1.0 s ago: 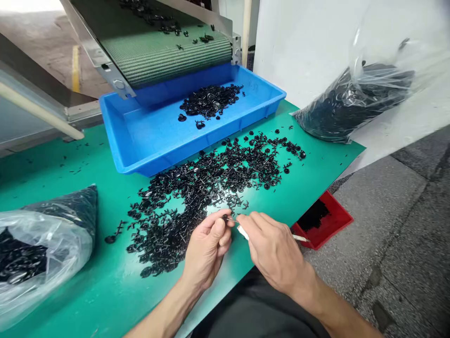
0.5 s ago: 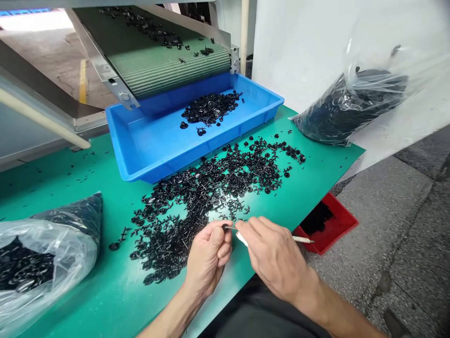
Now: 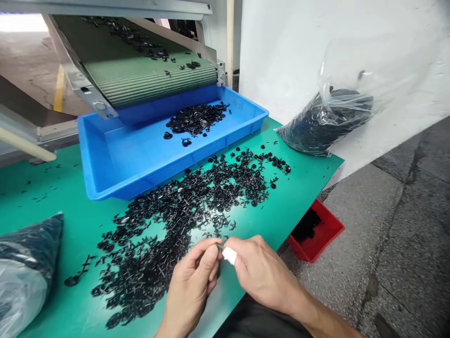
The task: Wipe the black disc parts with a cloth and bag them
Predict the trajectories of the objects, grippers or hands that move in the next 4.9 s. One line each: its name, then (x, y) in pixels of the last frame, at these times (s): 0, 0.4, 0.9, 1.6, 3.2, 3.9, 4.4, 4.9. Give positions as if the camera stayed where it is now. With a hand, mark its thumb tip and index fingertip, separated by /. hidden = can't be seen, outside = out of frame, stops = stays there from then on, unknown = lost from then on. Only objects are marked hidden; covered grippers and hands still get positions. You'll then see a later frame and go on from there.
small black disc part: hidden (255, 203) (241, 217) (214, 244) hidden hidden hidden hidden
handful of black disc parts: hidden (194, 261) (199, 268) (205, 278) hidden hidden hidden hidden
left hand: (217, 247)/(220, 243) (197, 237)/(204, 243) (209, 242)/(222, 245) (209, 244)/(221, 237) unknown
right hand: (237, 255)/(232, 267) (266, 210)/(255, 201) (232, 246)/(216, 250) (238, 252)/(227, 257) (274, 194)/(267, 195) (234, 244)/(213, 247) (245, 245)/(219, 232) (230, 248)/(209, 245)

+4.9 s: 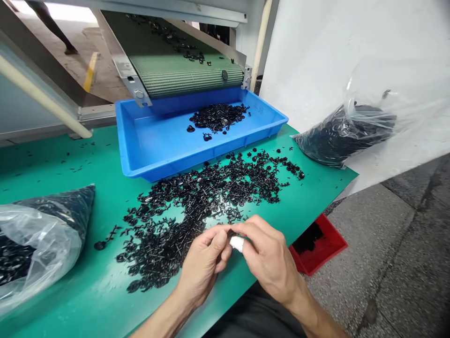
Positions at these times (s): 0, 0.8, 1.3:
thin cream-handled tool: hidden (299, 261) (299, 272)
left hand: (228, 230)/(235, 230) (229, 231)/(235, 225) (236, 235)/(235, 233)
right hand: (246, 236)/(227, 230) (252, 243)/(238, 241) (249, 246)/(241, 255)

